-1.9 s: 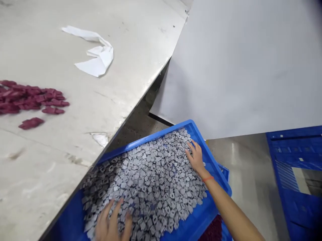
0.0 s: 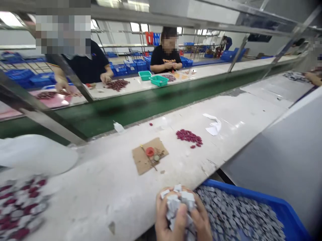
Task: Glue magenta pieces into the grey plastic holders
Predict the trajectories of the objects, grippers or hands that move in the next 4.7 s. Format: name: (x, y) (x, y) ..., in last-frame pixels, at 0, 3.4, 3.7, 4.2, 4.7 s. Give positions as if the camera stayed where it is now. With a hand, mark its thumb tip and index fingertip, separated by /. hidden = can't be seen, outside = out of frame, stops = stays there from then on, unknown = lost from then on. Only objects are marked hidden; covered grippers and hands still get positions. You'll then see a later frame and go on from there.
cardboard sheet with red glue cap and stick: (150, 155) (147, 155) (147, 157) (147, 158) (163, 157)
right hand: (189, 207)/(182, 192) (166, 141)/(164, 143) (166, 141)/(164, 143) (166, 142)/(165, 143) (179, 142)/(177, 144)

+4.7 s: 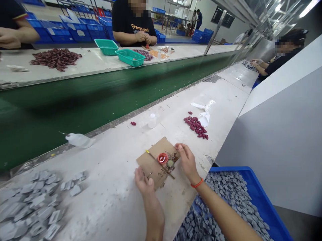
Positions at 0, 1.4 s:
cardboard sheet with red glue cap and stick: (158, 163) (154, 154)
left hand: (148, 170)/(140, 164) (201, 207)/(191, 195)
right hand: (179, 146)/(175, 146) (238, 193)/(235, 189)

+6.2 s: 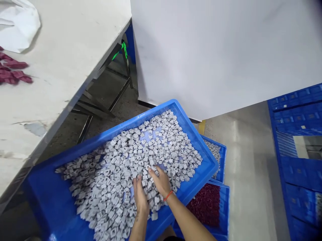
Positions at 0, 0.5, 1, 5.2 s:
handful of grey plastic holders: (148, 184) (145, 207) hidden hidden
left hand: (142, 176)/(138, 176) (129, 205)/(131, 195) unknown
right hand: (150, 170)/(151, 168) (151, 190)/(148, 186) unknown

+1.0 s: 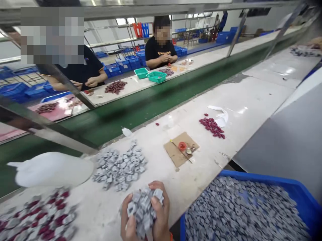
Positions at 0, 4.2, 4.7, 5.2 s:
right hand: (155, 200)/(151, 193) (272, 104)/(267, 104) unknown

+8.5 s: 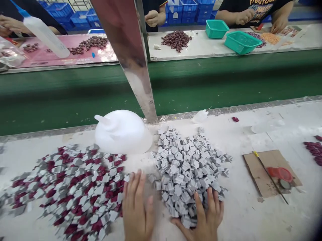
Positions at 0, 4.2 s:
left hand: (151, 194)/(148, 175) (220, 240)/(209, 206)
right hand: (178, 212)/(198, 194) (242, 234)/(215, 194)

